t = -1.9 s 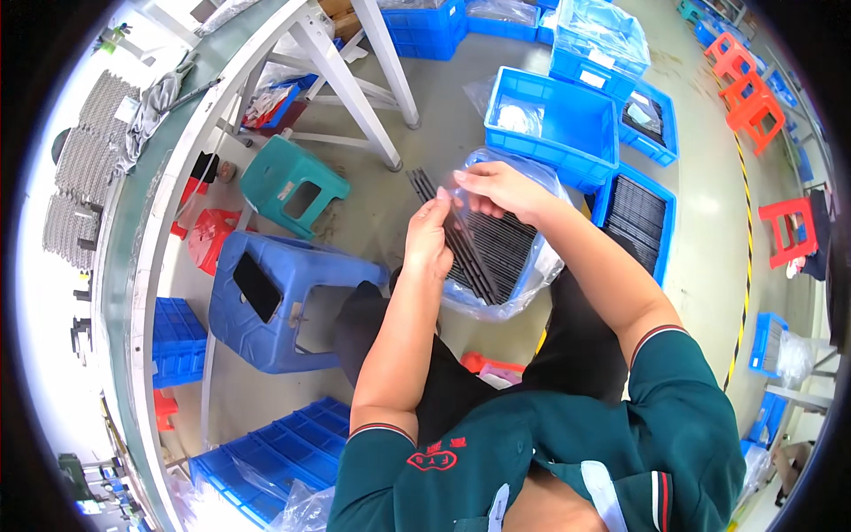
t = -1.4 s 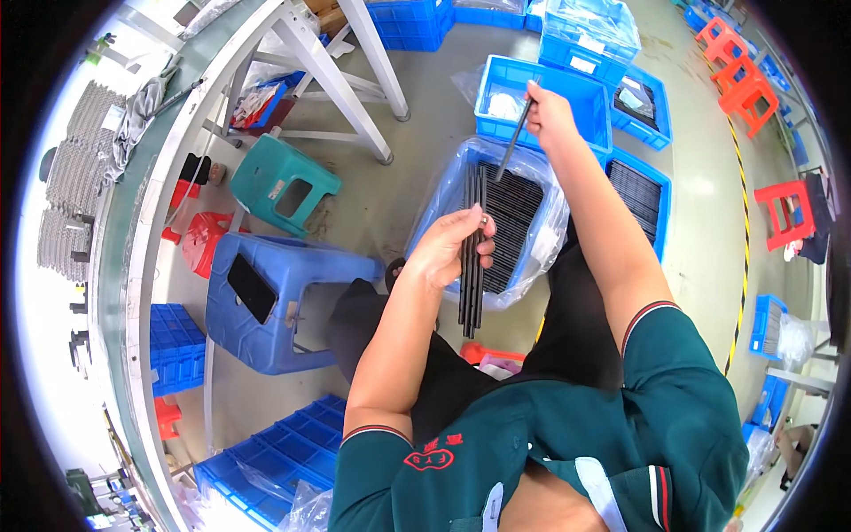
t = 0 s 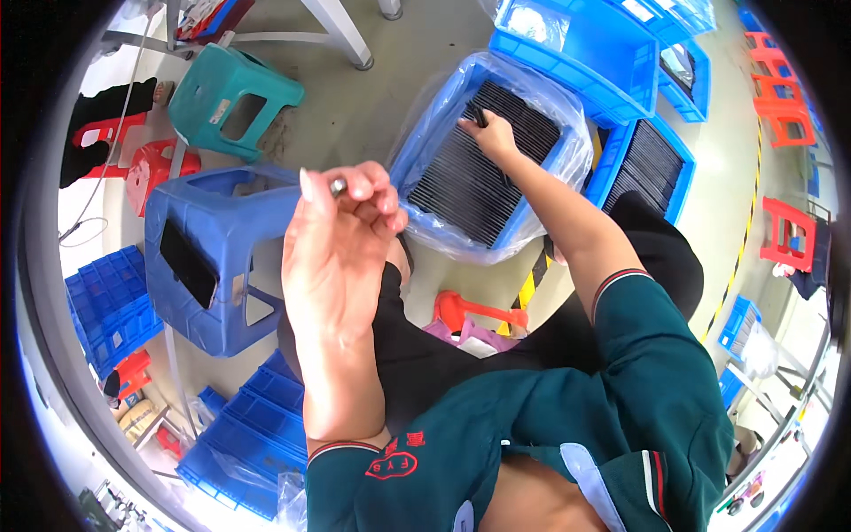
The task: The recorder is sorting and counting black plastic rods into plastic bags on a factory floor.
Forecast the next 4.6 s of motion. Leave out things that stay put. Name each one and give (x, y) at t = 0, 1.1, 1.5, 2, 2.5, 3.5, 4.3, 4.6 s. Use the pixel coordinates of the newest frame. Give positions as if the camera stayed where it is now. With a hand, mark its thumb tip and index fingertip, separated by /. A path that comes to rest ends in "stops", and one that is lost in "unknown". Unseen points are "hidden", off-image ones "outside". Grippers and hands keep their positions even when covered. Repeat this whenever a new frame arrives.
bundle of black rods: hidden hidden hidden hidden hidden (636, 184) (646, 105) (509, 149)
small metal ring gauge: (338, 186) (325, 218) (352, 190) (459, 146) (463, 142) hidden (414, 118) (314, 109)
left hand: (297, 179)/(355, 194) (283, 203)/(345, 225) (311, 173)/(372, 200) (443, 127)/(464, 155) (454, 127)/(466, 149) unknown
right hand: (458, 121)/(475, 126) (488, 162)/(496, 157) (504, 162)/(502, 162) (676, 169)/(677, 162) (636, 213)/(645, 186) (645, 198)/(645, 192) (639, 122)/(636, 126) (505, 187)/(513, 186)

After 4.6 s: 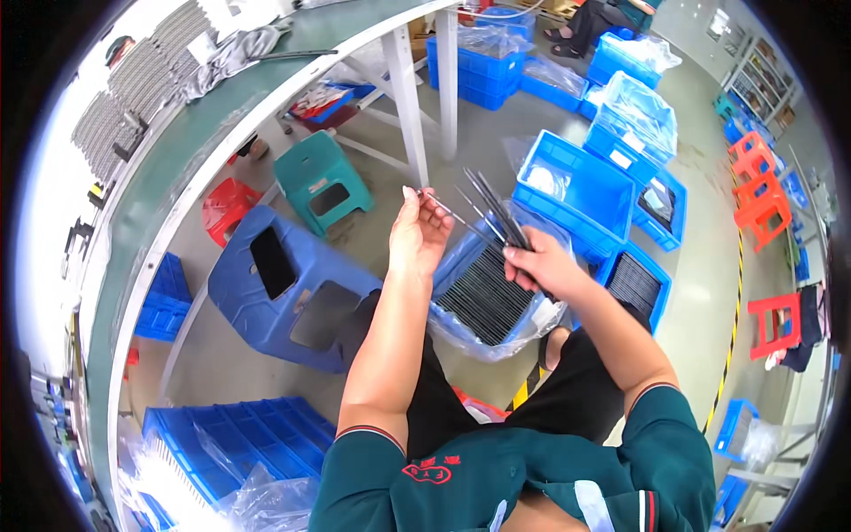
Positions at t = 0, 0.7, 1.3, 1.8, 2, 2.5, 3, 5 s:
bundle of black rods: (511, 231) (510, 229) (549, 196) (585, 180) (575, 177) (549, 184) (607, 184) (510, 246)
small metal ring gauge: (419, 193) (478, 225) (513, 264) (502, 256) (499, 253) (503, 250) (506, 279) (466, 214)
left hand: (406, 188)/(429, 195) (478, 220)/(489, 237) (514, 252)/(513, 274) (502, 243)/(497, 269) (499, 242)/(495, 267) (501, 235)/(507, 260) (504, 265)/(501, 291) (460, 205)/(475, 220)
right hand: (508, 251)/(512, 254) (495, 237)/(494, 242) (531, 189)/(536, 206) (567, 168)/(570, 181) (558, 166)/(562, 178) (533, 176)/(531, 188) (600, 163)/(596, 171) (494, 243)/(501, 252)

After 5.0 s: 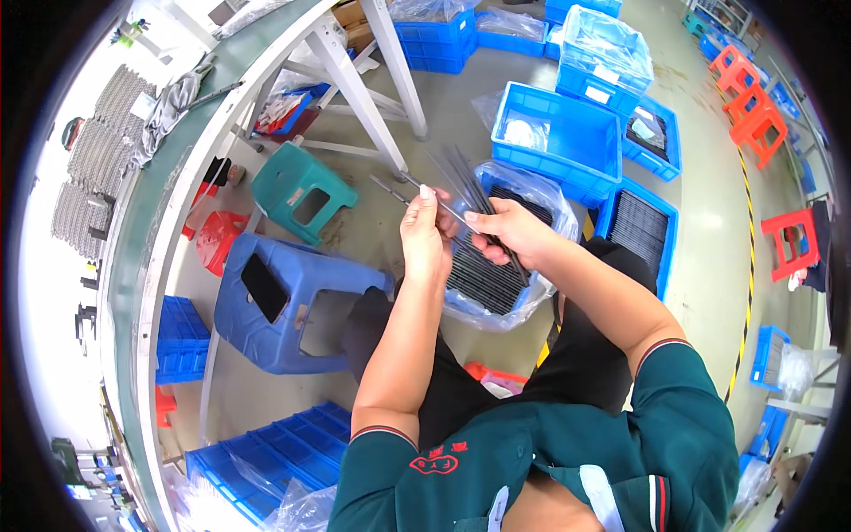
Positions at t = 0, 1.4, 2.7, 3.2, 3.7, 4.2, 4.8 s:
bundle of black rods: (487, 217) (522, 158) (493, 219) (502, 178) (576, 128) (478, 193) (459, 226)
small metal ring gauge: (432, 194) (480, 229) (423, 191) (465, 207) (494, 244) (479, 224) (407, 189)
left hand: (423, 186)/(443, 198) (477, 217)/(489, 240) (415, 185)/(435, 193) (459, 198)/(471, 215) (490, 231)/(498, 255) (468, 212)/(482, 231) (396, 185)/(418, 190)
right hand: (468, 217)/(479, 225) (509, 148)/(517, 168) (477, 222)/(486, 225) (479, 178)/(483, 190) (559, 108)/(561, 124) (465, 191)/(474, 204) (477, 231)/(486, 229)

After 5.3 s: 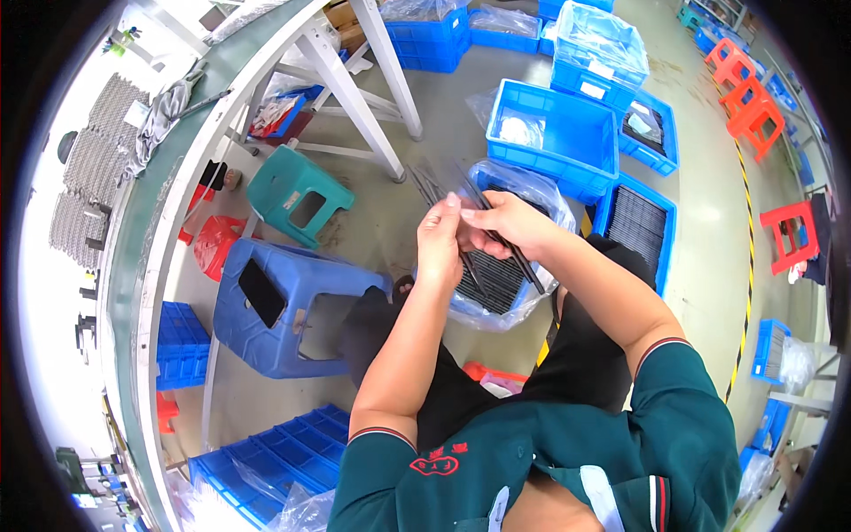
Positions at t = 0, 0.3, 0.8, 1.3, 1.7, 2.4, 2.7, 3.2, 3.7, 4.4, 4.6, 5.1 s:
bundle of black rods: (472, 233) (461, 232) (480, 267) (471, 257) (414, 229) (430, 230) (448, 237) (482, 264) (472, 259) (426, 228) (434, 231) (461, 245)
small metal ring gauge: (455, 202) (448, 202) (494, 248) (475, 224) (403, 197) (428, 197) (441, 200) (497, 245) (472, 223) (412, 197) (433, 199) (463, 212)
left hand: (445, 193)/(462, 206) (438, 195)/(452, 211) (489, 235)/(496, 257) (464, 214)/(479, 233) (394, 193)/(414, 201) (421, 191)/(441, 201) (434, 196)/(450, 213) (488, 230)/(494, 256) (461, 213)/(478, 233) (401, 192)/(422, 198) (424, 193)/(445, 204) (457, 201)/(469, 220)
right hand: (464, 213)/(473, 226) (466, 182)/(474, 192) (560, 97)/(563, 113) (454, 197)/(473, 209) (473, 202)/(465, 207) (467, 220)/(455, 219) (470, 183)/(464, 193) (547, 100)/(548, 115) (456, 199)/(471, 212) (472, 231)/(453, 210) (470, 224)/(454, 199) (456, 187)/(456, 203)

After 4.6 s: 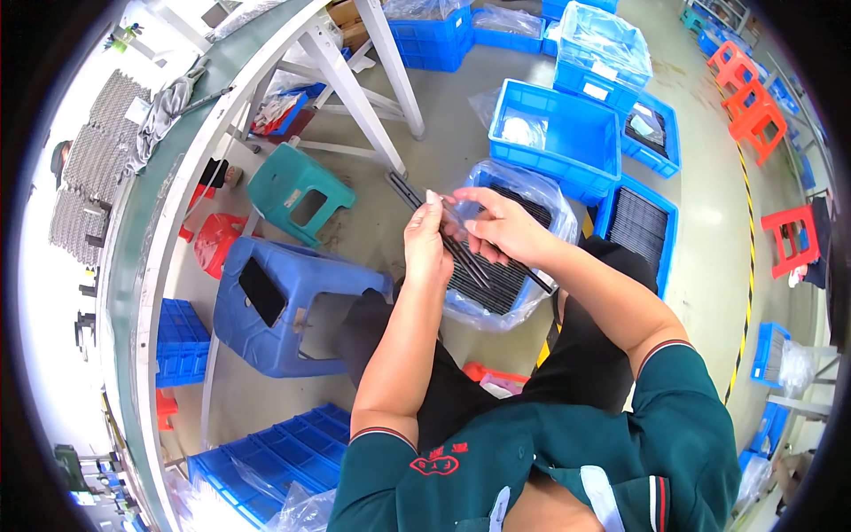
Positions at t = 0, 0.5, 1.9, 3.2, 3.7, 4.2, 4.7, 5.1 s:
bundle of black rods: (439, 230) (465, 245) (511, 195) (516, 240) hidden hidden hidden hidden
small metal ring gauge: (437, 198) (468, 212) (411, 218) (389, 233) (390, 234) (402, 231) (438, 204) (468, 212)
left hand: (429, 192)/(450, 204) (461, 201)/(473, 221) (392, 209)/(415, 226) (369, 217)/(401, 249) (371, 217)/(402, 251) (380, 218)/(413, 242) (426, 191)/(447, 215) (461, 199)/(472, 217)
right hand: (475, 224)/(459, 199) (461, 187)/(461, 203) (485, 171)/(496, 186) (506, 243)/(511, 238) (515, 238)/(513, 236) (513, 243)/(514, 244) (588, 169)/(587, 165) (662, 267)/(661, 265)

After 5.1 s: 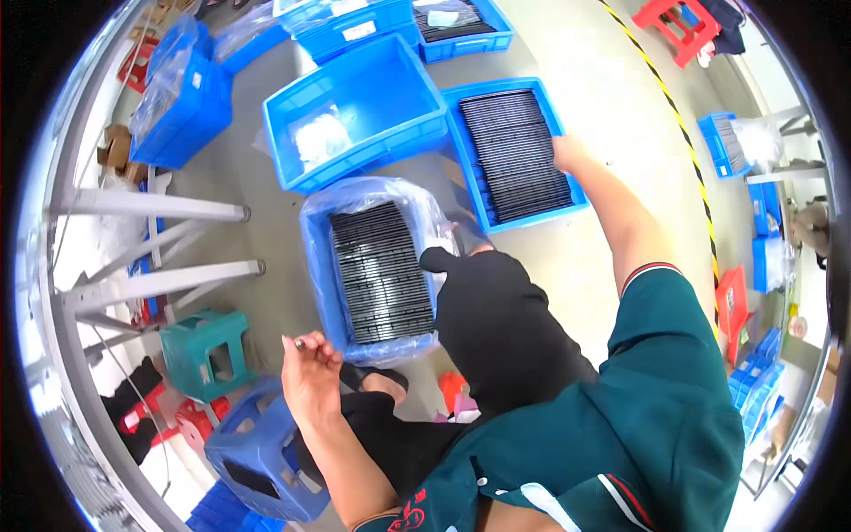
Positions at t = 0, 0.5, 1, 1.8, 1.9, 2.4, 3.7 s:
bundle of black rods: hidden hidden hidden (521, 169) (520, 178) (304, 270) (280, 337)
small metal ring gauge: (299, 344) (313, 322) (319, 315) (310, 325) (300, 331) (240, 371) (262, 366)
left hand: (283, 339)/(306, 347) (299, 318)/(319, 325) (306, 310)/(326, 317) (293, 321)/(314, 328) (285, 327)/(309, 332) (232, 374)/(253, 366) (254, 368)/(274, 365)
right hand: (559, 156)/(556, 153) (529, 158)/(527, 149) (527, 143)/(515, 131) (519, 178)/(528, 173) (511, 180)/(521, 183) (317, 289)/(328, 280) (284, 356)/(296, 346)

